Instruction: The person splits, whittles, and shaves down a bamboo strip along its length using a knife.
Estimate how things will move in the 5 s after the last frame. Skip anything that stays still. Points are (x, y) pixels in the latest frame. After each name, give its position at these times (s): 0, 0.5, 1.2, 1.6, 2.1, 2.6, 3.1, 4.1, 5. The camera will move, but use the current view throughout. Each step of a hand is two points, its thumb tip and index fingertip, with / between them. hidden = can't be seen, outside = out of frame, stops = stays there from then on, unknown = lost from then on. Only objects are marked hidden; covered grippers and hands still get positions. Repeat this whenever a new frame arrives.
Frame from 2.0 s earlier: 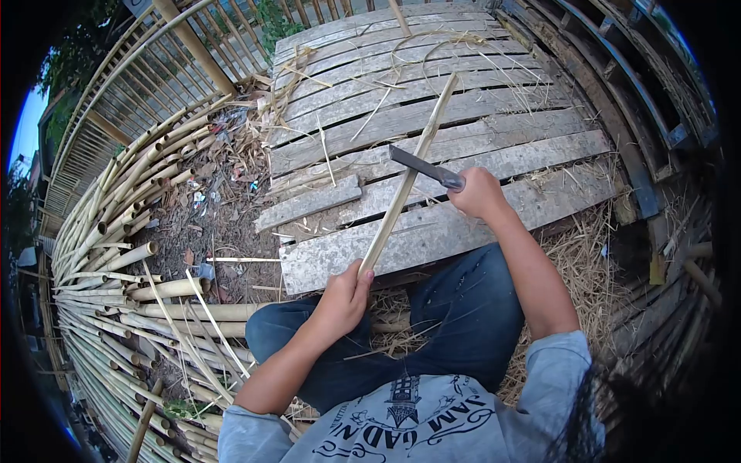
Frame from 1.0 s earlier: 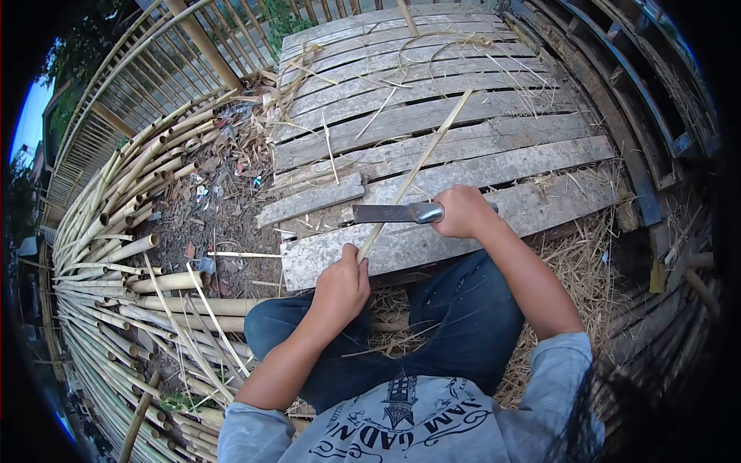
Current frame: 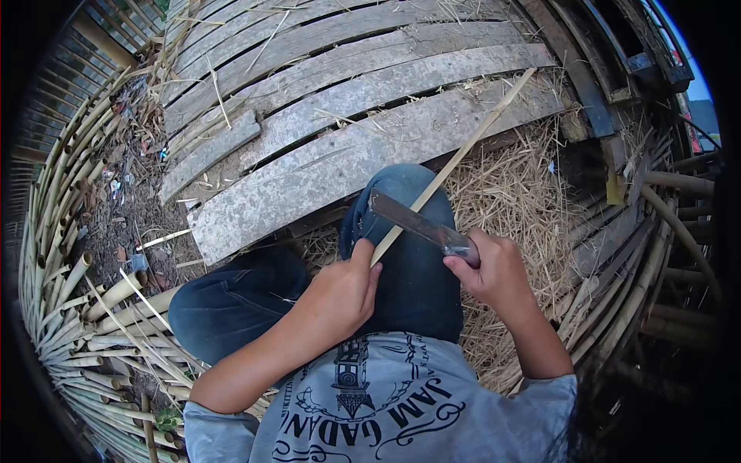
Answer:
broad-bladed knife with metal handle: (438, 235) (455, 230) (435, 212) (460, 208) (470, 208) (455, 210) (448, 199) (446, 209) (510, 138)
right hand: (440, 262)/(470, 254) (452, 253)/(490, 235) (437, 241)/(474, 225) (462, 236)/(498, 219) (470, 232)/(505, 219) (454, 240)/(486, 220) (449, 225)/(487, 202) (450, 233)/(484, 219) (508, 159)/(525, 172)

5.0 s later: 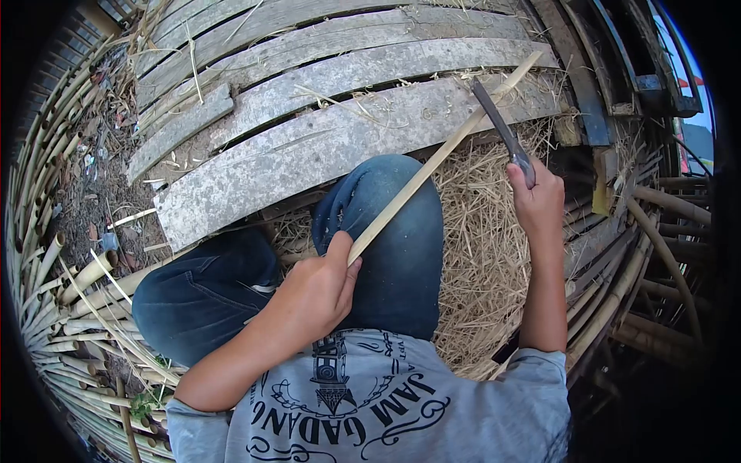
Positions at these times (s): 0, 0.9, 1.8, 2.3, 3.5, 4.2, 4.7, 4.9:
long flat bamboo strip: (440, 156) (453, 148) (456, 148) (457, 157) (458, 143) (451, 146) (447, 144) (464, 164)
broad-bladed knife with metal handle: (509, 140) (435, 205) (505, 134) (480, 180) (429, 204) (513, 133) (468, 163) (429, 210)
left hand: (359, 263)/(343, 261) (351, 269)/(340, 262) (345, 270)/(333, 263) (345, 275)/(336, 267) (375, 261)/(369, 278) (371, 264)/(370, 277) (375, 265)/(370, 278) (384, 269)/(378, 284)
right hand: (505, 163)/(521, 177) (445, 224)/(486, 198) (490, 166)/(522, 162) (488, 183)/(519, 167) (437, 234)/(473, 224) (506, 153)/(526, 169) (466, 193)/(496, 190) (437, 242)/(475, 222)

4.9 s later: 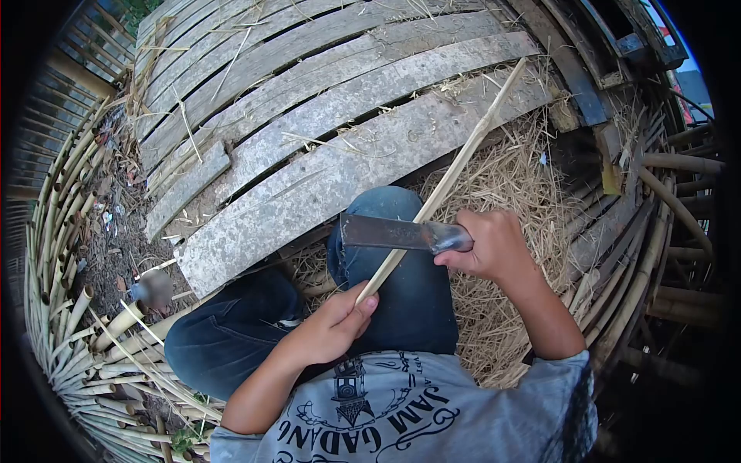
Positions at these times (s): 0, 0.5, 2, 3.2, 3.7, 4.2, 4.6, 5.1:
long flat bamboo strip: (445, 185) (446, 186) (454, 190) (449, 190) (450, 180) (430, 201) (433, 191) (429, 206)
broad-bladed knife with metal handle: (419, 236) (455, 215) (448, 223) (443, 209) (427, 214) (552, 170) (425, 236) (470, 192)
left hand: (380, 299)/(378, 313) (381, 299)/(376, 309) (382, 310)/(378, 318) (386, 312)/(380, 315) (392, 311)/(385, 322) (370, 336)/(367, 344) (385, 322)/(382, 334) (377, 325)/(377, 335)
right hand: (428, 267)/(469, 239) (463, 239)/(495, 208) (456, 250)/(481, 216) (451, 240)/(483, 206) (439, 244)/(472, 221) (547, 178)/(547, 196) (437, 265)/(469, 238) (477, 222)/(505, 198)

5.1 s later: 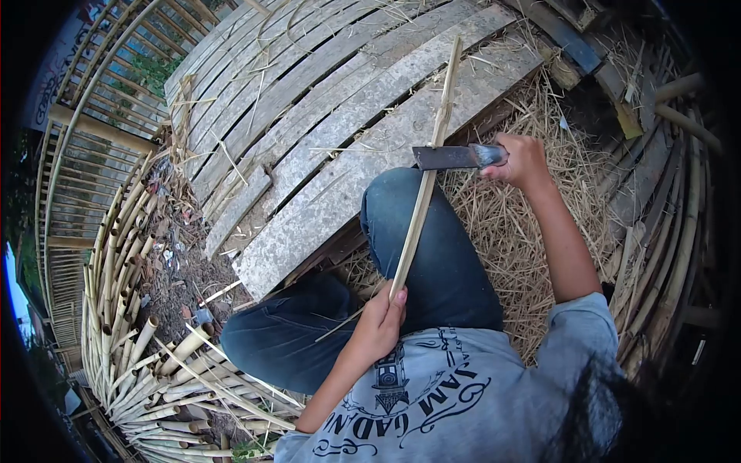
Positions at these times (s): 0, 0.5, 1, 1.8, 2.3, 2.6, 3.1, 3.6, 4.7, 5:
long flat bamboo strip: (430, 174) (442, 162) (431, 171) (436, 184) (442, 190) (457, 189) (462, 168) (483, 173) (485, 166) (496, 162)
broad-bladed knife with metal handle: (468, 156) (443, 187) (497, 101) (448, 171) (475, 171) (483, 161) (472, 201) (533, 119) (498, 182) (468, 196)
left hand: (402, 288)/(405, 301) (405, 287)/(404, 297) (401, 297)/(403, 306) (407, 303)/(408, 316) (414, 311)/(416, 321) (423, 311)/(422, 325) (437, 295)/(430, 312) (427, 288)/(421, 302) (408, 255)/(397, 264) (407, 244)/(393, 250)
right hand: (477, 179)/(507, 155) (455, 202)/(485, 177) (496, 115)/(519, 128) (460, 193)/(489, 176) (476, 200)/(500, 181) (492, 183)/(511, 171) (487, 217)/(507, 185) (528, 136)/(538, 154) (495, 206)/(509, 222) (471, 221)/(494, 235)

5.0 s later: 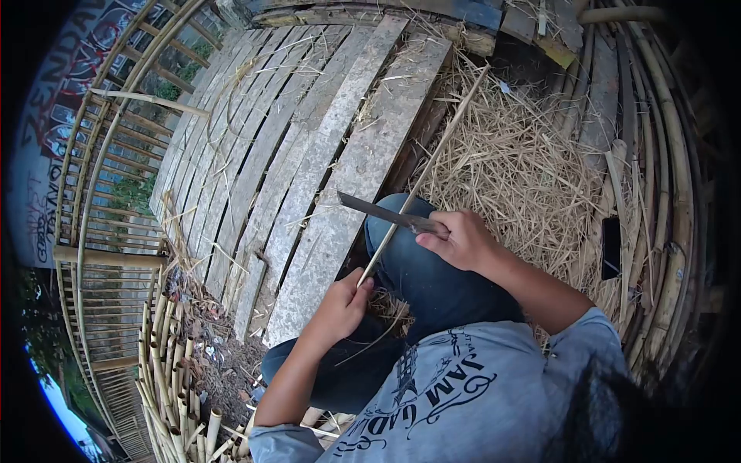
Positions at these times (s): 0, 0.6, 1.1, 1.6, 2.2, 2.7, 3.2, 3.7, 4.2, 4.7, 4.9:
long flat bamboo strip: (423, 177) (408, 180) (406, 179) (407, 184) (403, 189) (407, 186) (411, 183) (412, 181) (409, 184) (404, 190) (402, 192)
broad-bladed knife with metal handle: (405, 221) (394, 237) (423, 198) (426, 200) (435, 180) (432, 165) (417, 214) (408, 218) (437, 176) (438, 182) (459, 151)
right hand: (414, 242)/(447, 242) (408, 261)/(441, 248) (428, 218)/(459, 208) (432, 219)/(465, 210) (439, 197)/(475, 188) (437, 183)/(471, 185) (426, 226)/(455, 200) (414, 236)/(444, 226) (446, 185)/(478, 193) (443, 199)/(475, 183) (462, 169)/(494, 165)

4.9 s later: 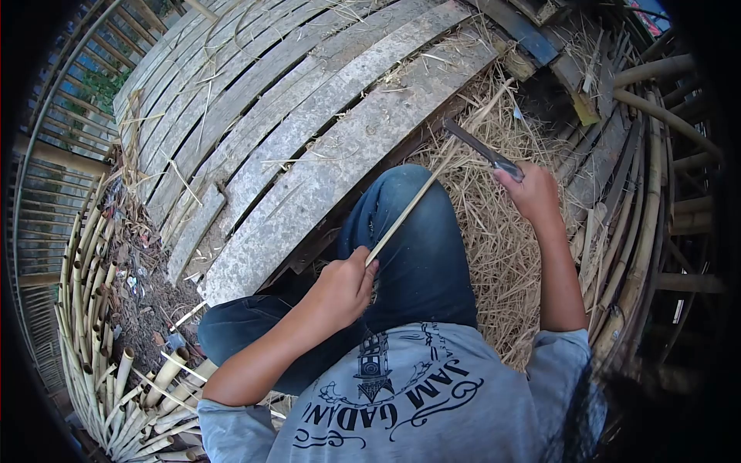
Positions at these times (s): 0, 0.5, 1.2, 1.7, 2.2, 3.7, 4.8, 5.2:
long flat bamboo strip: (437, 172) (438, 169) (442, 168) (456, 173) (450, 175) (447, 177) (431, 148) (433, 152)
broad-bladed knife with metal handle: (491, 155) (474, 145) (492, 139) (550, 149) (469, 183) (496, 154) (490, 119) (509, 116)
left hand: (373, 263)/(364, 271) (371, 261)/(364, 267) (376, 259)/(369, 266) (372, 266)/(364, 272) (379, 264)/(370, 277) (385, 259)/(376, 272) (376, 241)/(364, 268) (373, 252)/(362, 277)
right hand: (491, 173)/(514, 181) (472, 172)/(499, 177) (487, 157)/(507, 169) (548, 149)/(541, 175) (474, 197)/(499, 194) (491, 168)/(509, 178) (487, 136)/(512, 144) (517, 129)/(536, 139)

